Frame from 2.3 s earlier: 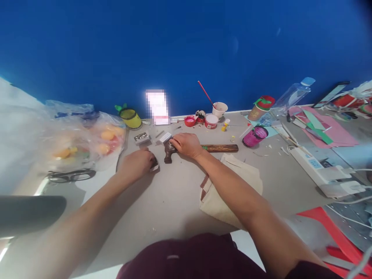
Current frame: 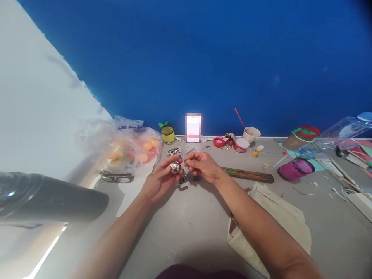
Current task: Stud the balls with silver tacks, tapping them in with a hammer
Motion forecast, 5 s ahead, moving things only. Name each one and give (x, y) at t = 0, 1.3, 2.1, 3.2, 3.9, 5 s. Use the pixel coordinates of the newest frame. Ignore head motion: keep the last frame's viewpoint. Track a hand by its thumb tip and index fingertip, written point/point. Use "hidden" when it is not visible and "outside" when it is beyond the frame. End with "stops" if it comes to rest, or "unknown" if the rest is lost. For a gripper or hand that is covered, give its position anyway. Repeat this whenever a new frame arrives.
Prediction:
claw hammer with wooden handle: (231, 172) (231, 172) (231, 172) (234, 173) (219, 155) (220, 160)
left hand: (174, 166)/(178, 157) (184, 176)/(182, 165) (184, 176)/(182, 165) (181, 172)/(180, 162) (182, 173)/(179, 163) (181, 175)/(176, 157)
right hand: (185, 162)/(186, 161) (183, 171)/(184, 171) (181, 172)/(184, 172) (214, 174)/(213, 170) (202, 156)/(198, 157) (202, 160)/(201, 159)

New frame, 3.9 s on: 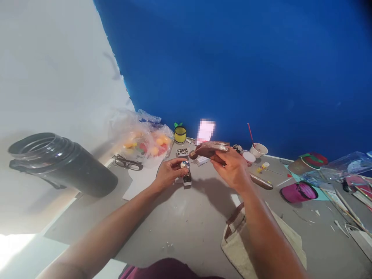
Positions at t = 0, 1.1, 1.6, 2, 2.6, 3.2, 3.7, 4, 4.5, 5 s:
claw hammer with wooden handle: (228, 161) (228, 166) (229, 166) (230, 167) (233, 170) (244, 185) (238, 190) stops
ball studded with silver tacks: (185, 165) (187, 166) (189, 165) (188, 165) (188, 167) (181, 161) (183, 160) (187, 159) (190, 158) (195, 161)
small white box: (202, 160) (202, 160) (202, 160) (202, 160) (202, 160) (202, 160) (202, 160) (202, 160) (199, 152) (199, 155)
left hand: (190, 171)/(188, 162) (190, 173)/(187, 156) (190, 170)/(189, 156) (189, 171)/(188, 156) (189, 174)/(188, 159) (181, 159)/(184, 156) (187, 163)/(184, 156) (191, 162)/(187, 155) (192, 160)/(190, 155) (195, 164)/(195, 159)
right hand: (211, 159)/(207, 160) (210, 162)/(210, 162) (211, 161)/(210, 159) (212, 162)/(214, 163) (212, 163)/(211, 161) (217, 176)/(217, 175) (211, 183)/(216, 181) (212, 164)/(211, 164) (201, 159)/(201, 156) (200, 163)/(202, 152)

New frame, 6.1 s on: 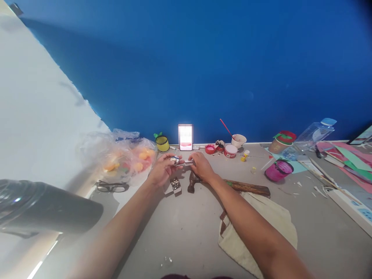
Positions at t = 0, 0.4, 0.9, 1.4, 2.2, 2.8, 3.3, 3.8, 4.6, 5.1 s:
ball studded with silver tacks: (175, 160) (177, 162) (171, 162) (171, 168) (169, 160) (171, 166) (168, 162) (171, 164) hidden hidden
left hand: (177, 162)/(175, 157) (185, 164)/(184, 160) (180, 159)/(180, 160) (178, 157)/(177, 161) (181, 161)/(177, 160) (176, 155)/(177, 164) (179, 161)/(181, 160) (179, 161)/(181, 163) (180, 162)/(180, 166) (180, 163)/(179, 167)
right hand: (192, 164)/(188, 162) (190, 165)/(185, 162) (186, 162)/(188, 155) (187, 165)/(184, 162) (185, 164)/(183, 161) (185, 163)/(185, 159) (186, 163)/(188, 156) (186, 162)/(188, 157) (182, 165)/(185, 160) (183, 164)/(185, 160)

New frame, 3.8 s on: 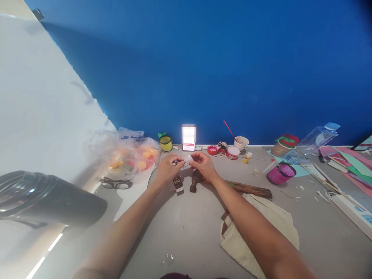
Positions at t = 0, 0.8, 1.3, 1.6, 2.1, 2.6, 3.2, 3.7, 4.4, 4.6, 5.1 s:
left hand: (183, 161)/(184, 163) (183, 162)/(183, 166) (183, 162)/(182, 167) (183, 162)/(182, 167) (184, 163)/(185, 167) (182, 163)/(186, 163) (184, 163)/(188, 164) (183, 161)/(182, 158) (184, 166)/(186, 165) (183, 166)/(185, 164) (182, 161)/(184, 155)

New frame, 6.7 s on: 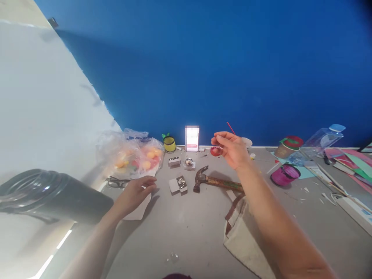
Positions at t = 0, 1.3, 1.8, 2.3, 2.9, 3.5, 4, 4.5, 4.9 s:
claw hammer with wooden handle: (230, 185) (230, 185) (230, 185) (230, 185) (230, 185) (235, 187) (241, 181) stops
orange ball: hidden hidden hidden hidden (153, 174) (163, 180) (165, 183) (169, 189) (160, 177)
left hand: (156, 184)/(156, 182) (134, 158)/(133, 156) (138, 152)/(133, 150) (139, 154)/(134, 151) (152, 174)/(157, 166) (163, 179)/(168, 173) (170, 182)/(169, 182) (176, 185)/(177, 187) (167, 174)/(167, 171)
right hand: (215, 137)/(214, 137) (193, 185)/(196, 192) (192, 184)/(195, 192) (192, 186)/(194, 192) (193, 182)/(196, 189) (204, 183)/(207, 180) (214, 172)/(213, 166) (202, 175)/(200, 177) (200, 176)/(199, 178)

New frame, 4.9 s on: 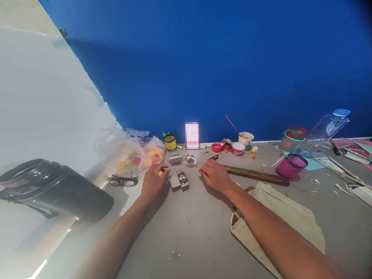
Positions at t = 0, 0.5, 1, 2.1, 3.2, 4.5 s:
orange ball: (160, 172) hidden hidden hidden (164, 202) (179, 192)
small open box of tacks: (180, 181) (180, 181) (196, 172) (197, 177) (188, 189) (193, 187)
small open box of tacks: (175, 160) (177, 159) (174, 184) (176, 188) (175, 186) (186, 188)
left hand: (167, 168)/(168, 166) (173, 160)/(173, 164) (162, 187)/(167, 189) (172, 192)/(174, 182) (176, 197)/(180, 198) (192, 199)/(194, 179)
right hand: (201, 170)/(200, 172) (188, 184)/(189, 185) (206, 173)/(202, 173) (196, 183)/(201, 173) (191, 198)/(185, 184) (190, 186)/(184, 170)

